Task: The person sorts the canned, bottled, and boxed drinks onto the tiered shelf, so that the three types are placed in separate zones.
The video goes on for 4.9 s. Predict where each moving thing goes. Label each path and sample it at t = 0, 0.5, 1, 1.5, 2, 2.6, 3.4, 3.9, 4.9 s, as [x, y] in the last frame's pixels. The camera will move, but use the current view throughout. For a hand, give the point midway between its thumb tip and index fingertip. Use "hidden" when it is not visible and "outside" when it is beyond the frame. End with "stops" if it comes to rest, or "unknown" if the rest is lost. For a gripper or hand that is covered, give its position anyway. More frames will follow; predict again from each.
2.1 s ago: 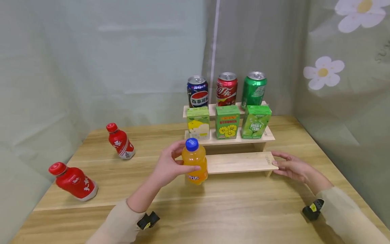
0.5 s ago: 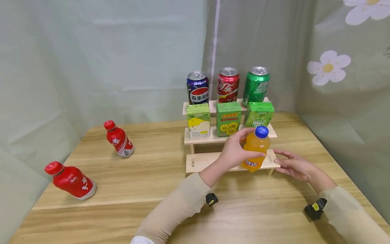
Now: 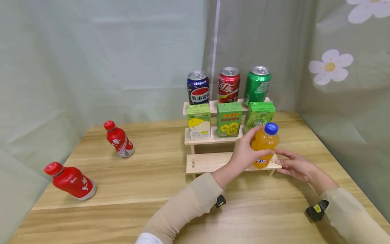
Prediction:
left hand: [263, 138] [264, 137] [254, 142] [232, 146] [199, 137] [147, 129] [96, 117] [103, 123] [110, 134]

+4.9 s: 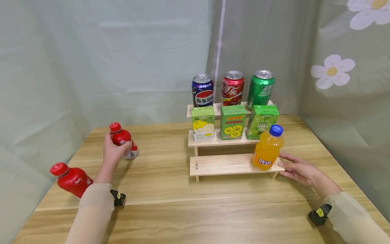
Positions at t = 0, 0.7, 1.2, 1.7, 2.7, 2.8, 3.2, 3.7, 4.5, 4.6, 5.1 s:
red bottle with white flower and stripe label: [124, 142] [131, 146] [135, 152] [137, 160] [156, 161] [160, 160] [182, 157] [207, 154] [230, 152] [232, 150] [237, 148]
left hand: [114, 135] [120, 141] [124, 146] [126, 154] [146, 157] [151, 155] [174, 153] [201, 149] [226, 146] [228, 145] [234, 144]

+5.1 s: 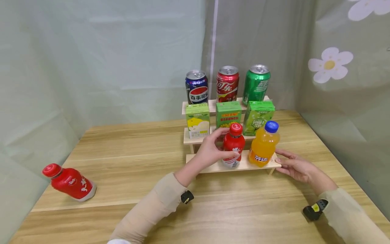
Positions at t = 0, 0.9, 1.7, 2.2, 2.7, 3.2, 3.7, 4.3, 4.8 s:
red bottle with white lettering: [71, 183] [71, 183] [71, 183] [71, 183] [71, 183] [71, 182] [72, 182] [80, 181] [92, 178]
left hand: [229, 142] [189, 149] [125, 157] [69, 156] [33, 172] [52, 177] [59, 175] [67, 173] [83, 172]

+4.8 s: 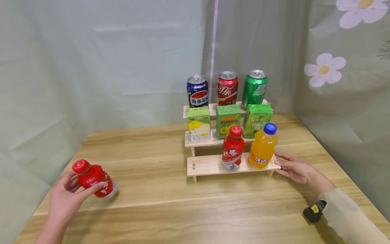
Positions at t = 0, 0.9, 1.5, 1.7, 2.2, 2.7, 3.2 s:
red bottle with white lettering: [96, 180] [131, 165] [161, 153] [170, 151] [191, 151] [199, 150] [200, 149]
left hand: [86, 175] [124, 161] [154, 149] [164, 148] [186, 146] [194, 145] [192, 144]

